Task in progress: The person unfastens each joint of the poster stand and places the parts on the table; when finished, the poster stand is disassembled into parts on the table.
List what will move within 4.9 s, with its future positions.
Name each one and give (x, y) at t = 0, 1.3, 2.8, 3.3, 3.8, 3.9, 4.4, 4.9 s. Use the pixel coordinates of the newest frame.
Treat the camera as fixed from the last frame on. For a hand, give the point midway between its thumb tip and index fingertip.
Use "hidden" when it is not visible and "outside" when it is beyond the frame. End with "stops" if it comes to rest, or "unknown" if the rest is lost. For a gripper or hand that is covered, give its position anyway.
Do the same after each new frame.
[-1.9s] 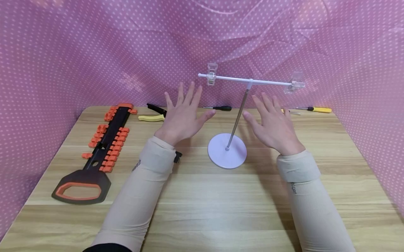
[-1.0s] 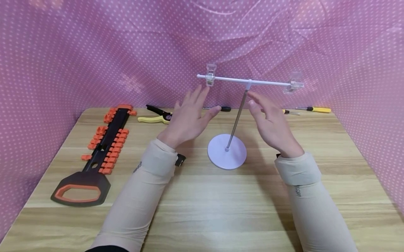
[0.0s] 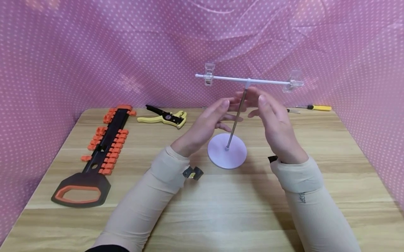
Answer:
white crossbar with clear clips: (249, 80) (253, 91) (257, 98) stops
metal pole: (237, 118) (241, 126) (243, 131) stops
round white stand base: (227, 150) (229, 159) (232, 163) stops
left hand: (232, 100) (244, 123) (246, 133) stops
right hand: (249, 93) (249, 98) (246, 105) (246, 106) (245, 106) (246, 106) (246, 108) (247, 110)

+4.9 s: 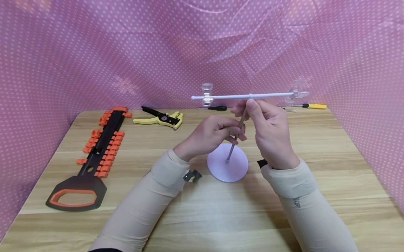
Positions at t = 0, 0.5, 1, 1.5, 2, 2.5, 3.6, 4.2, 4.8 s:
white crossbar with clear clips: (251, 96) (250, 96) (255, 94) (255, 93) (259, 91) (264, 87) (247, 101) (241, 111) (237, 119)
right hand: (241, 109) (239, 107) (242, 107) (242, 104) (246, 100) (251, 93) (239, 107) (233, 116) (233, 123)

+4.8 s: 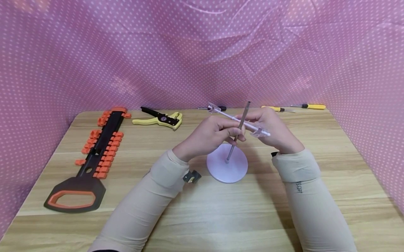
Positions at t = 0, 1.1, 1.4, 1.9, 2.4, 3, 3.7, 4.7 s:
white crossbar with clear clips: (236, 120) (238, 131) (238, 132) (238, 135) (238, 137) (238, 140) stops
right hand: (232, 124) (234, 135) (234, 135) (236, 137) (236, 139) (237, 141) (238, 141) (241, 145)

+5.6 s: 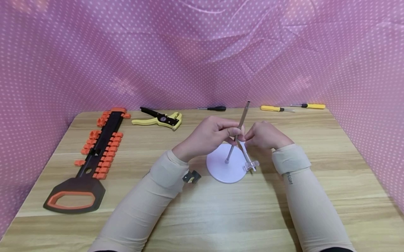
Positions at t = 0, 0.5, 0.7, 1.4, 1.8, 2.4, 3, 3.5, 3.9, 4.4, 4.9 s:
right hand: (241, 144) (242, 145) (243, 144) (244, 144) (244, 144) (244, 144) (236, 128) (235, 118) (244, 107) (241, 112) (239, 119)

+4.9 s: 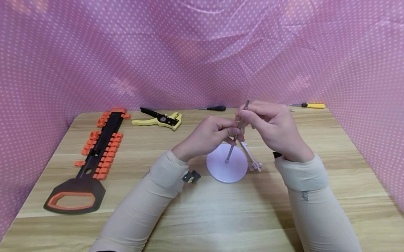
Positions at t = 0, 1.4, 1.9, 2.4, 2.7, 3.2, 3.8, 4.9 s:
left hand: (240, 131) (241, 149) (235, 157) (230, 162) (228, 163) stops

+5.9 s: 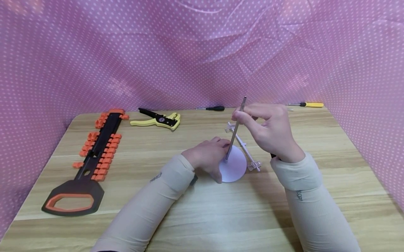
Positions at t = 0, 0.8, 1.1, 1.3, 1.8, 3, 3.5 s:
metal pole: (236, 128) (235, 129) (235, 129) (236, 127) (236, 127) (259, 115) (256, 114)
right hand: (232, 118) (232, 118) (232, 118) (232, 118) (232, 116) (259, 98) (257, 98)

